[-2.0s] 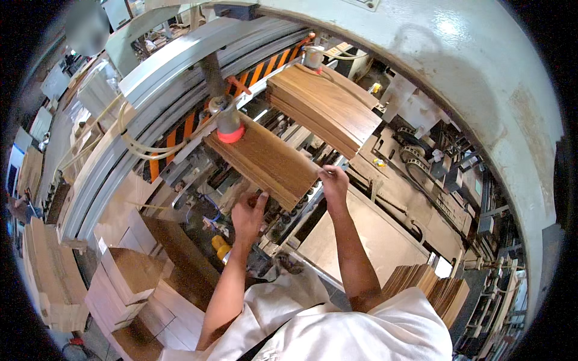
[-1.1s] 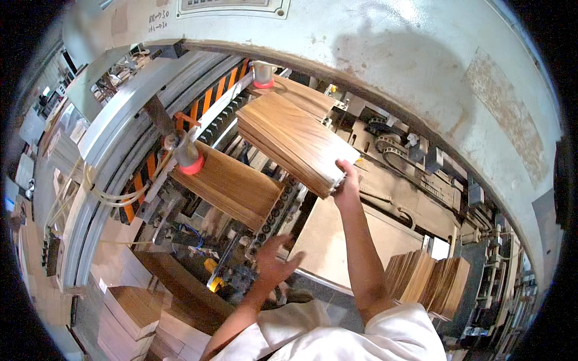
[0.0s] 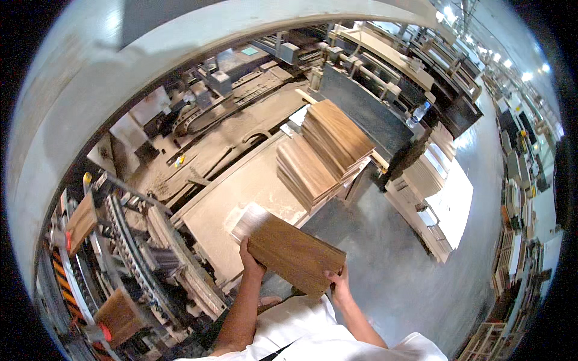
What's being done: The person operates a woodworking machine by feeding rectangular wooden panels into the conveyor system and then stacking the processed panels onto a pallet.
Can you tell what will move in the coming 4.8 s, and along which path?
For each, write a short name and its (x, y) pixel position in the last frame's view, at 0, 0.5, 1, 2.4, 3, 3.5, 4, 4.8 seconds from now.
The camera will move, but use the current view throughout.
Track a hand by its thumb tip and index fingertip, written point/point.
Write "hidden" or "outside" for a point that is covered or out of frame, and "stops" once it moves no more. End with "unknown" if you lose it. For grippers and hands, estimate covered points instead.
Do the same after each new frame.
thick stack of wood-grain panels: (289, 250) (323, 206) (303, 168) (308, 190) hidden hidden hidden hidden
small bundle of wood-grain panels: (119, 318) (119, 318) (119, 318) (119, 318) (119, 318) (119, 318) (120, 317) (98, 249)
left hand: (245, 236)/(256, 229) (296, 186)/(302, 192) (304, 179)/(304, 187) (269, 323)/(272, 324) (277, 360)/(279, 356) (140, 346)/(143, 348) (127, 317)/(130, 316) (135, 323)/(142, 321)
right hand: (327, 272)/(336, 255) (347, 231)/(352, 228) (321, 201)/(321, 199) (288, 228)/(287, 227) (136, 271)/(140, 270) (125, 265)/(130, 267) (125, 258)/(130, 264) (114, 193)/(116, 201)

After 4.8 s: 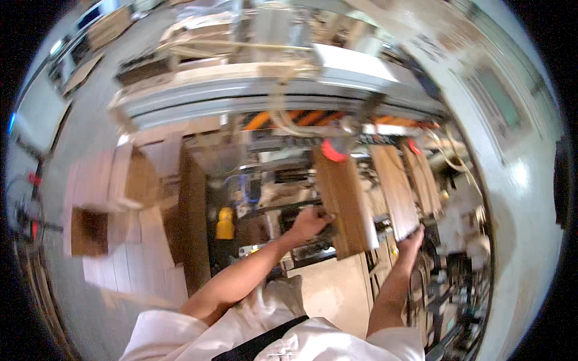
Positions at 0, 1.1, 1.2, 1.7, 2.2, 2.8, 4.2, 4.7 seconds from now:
small bundle of wood-grain panels: (155, 239) (154, 230) (153, 232) (151, 231) (169, 231) (361, 245) (347, 205) (345, 197)
left hand: (334, 217)/(326, 217) (174, 247)/(151, 243) (176, 251)/(151, 245) (168, 239)/(175, 243) (194, 290)/(212, 260) (301, 235)/(291, 209) (335, 199)/(331, 200) (332, 196)/(329, 197)
right hand: (422, 226)/(414, 220) (300, 312)/(304, 314) (295, 315)/(299, 315) (222, 290)/(229, 288) (239, 269)/(238, 263) (383, 286)/(385, 276) (361, 260)/(370, 249) (360, 261)/(366, 244)

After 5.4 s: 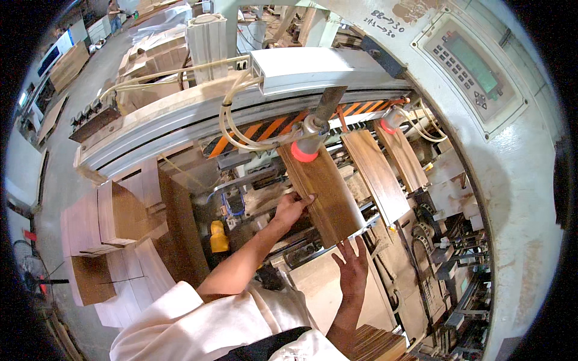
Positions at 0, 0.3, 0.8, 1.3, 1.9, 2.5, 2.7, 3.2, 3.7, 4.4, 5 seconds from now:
small bundle of wood-grain panels: (318, 195) (318, 197) (316, 198) (318, 197) (321, 201) (312, 206) (309, 203) (316, 201) (318, 200) (363, 211) (371, 192)
left hand: (314, 194)/(312, 196) (312, 198)/(306, 200) (317, 220)/(305, 209) (317, 219)/(306, 215) (319, 220)/(305, 221) (323, 219)/(310, 220) (323, 219)/(310, 220) (324, 212)/(309, 220) (322, 209)/(310, 212) (320, 209)/(314, 212) (317, 209)/(314, 211)
right hand: (354, 253)/(358, 237) (366, 235)/(366, 230) (363, 219)/(364, 217) (364, 219)/(365, 218) (361, 219)/(361, 217) (369, 219)/(367, 216) (367, 218)/(366, 215) (364, 218)/(364, 217) (366, 222)/(361, 219) (392, 218)/(386, 215) (418, 212)/(408, 206)

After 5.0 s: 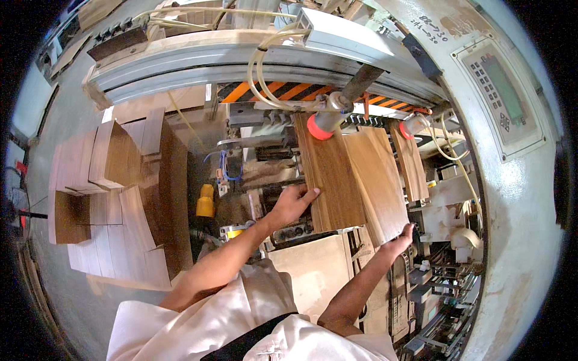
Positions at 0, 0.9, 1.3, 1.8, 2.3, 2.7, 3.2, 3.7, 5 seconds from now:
small bundle of wood-grain panels: (377, 185) (384, 173) stops
small bundle of wood-grain panels: (140, 215) (140, 215) (140, 215) (140, 215) (131, 211) (133, 217) (145, 226) (240, 220) (326, 184)
left hand: (317, 190)/(313, 192) (321, 197)/(312, 194) (321, 198)/(308, 199) (220, 206)/(218, 209) (156, 227)/(136, 229) (153, 229)/(131, 226) (163, 250)/(164, 239) (244, 266)/(250, 242) (314, 170)/(309, 176)
right hand: (413, 223)/(405, 215) (400, 207)/(399, 210) (404, 208)/(402, 210) (330, 257)/(318, 258) (312, 311)/(308, 312) (287, 325)/(290, 324) (193, 275)/(195, 281) (292, 282)/(294, 269) (340, 238)/(353, 228)

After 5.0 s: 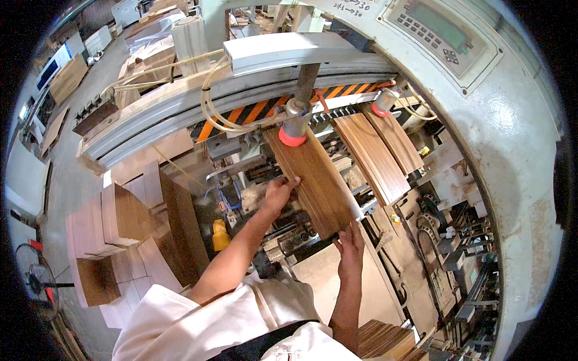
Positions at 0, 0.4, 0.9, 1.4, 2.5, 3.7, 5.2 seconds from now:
left hand: (299, 176)/(297, 183) (304, 179)/(303, 182) (304, 180)/(302, 183) (305, 179)/(302, 183) (313, 216)/(296, 218) (310, 218)/(294, 217) (292, 198)/(287, 198)
right hand: (342, 231)/(353, 218) (347, 224)/(356, 211) (343, 222)/(356, 208) (343, 222)/(356, 208) (361, 197)/(362, 193) (359, 199)/(358, 196) (345, 197)/(349, 198)

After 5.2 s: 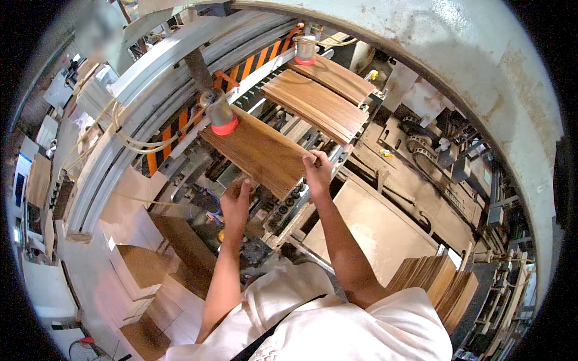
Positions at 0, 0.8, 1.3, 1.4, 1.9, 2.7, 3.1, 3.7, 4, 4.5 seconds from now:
small bundle of wood-grain panels: (256, 158) (258, 156) (334, 171) (349, 181) (370, 152) (322, 105) (298, 111) stops
small bundle of wood-grain panels: hidden hidden hidden hidden hidden (184, 295) (184, 295) (188, 297) (183, 297) (173, 269)
left hand: (245, 182)/(245, 183) (262, 174)/(261, 176) (263, 175)/(261, 179) (261, 174)/(261, 178) (257, 177)/(253, 180) (236, 314)/(240, 318) (226, 310)/(226, 315) (207, 295)/(191, 309) (192, 294)/(187, 303) (188, 281)/(192, 267)
right hand: (301, 156)/(307, 154) (319, 150)/(305, 153) (393, 189)/(384, 186) (413, 202)/(404, 199) (423, 179)/(413, 175) (378, 113)/(373, 118) (327, 174)/(330, 171) (298, 274)/(306, 269) (300, 291)/(306, 290) (221, 277)/(232, 277)

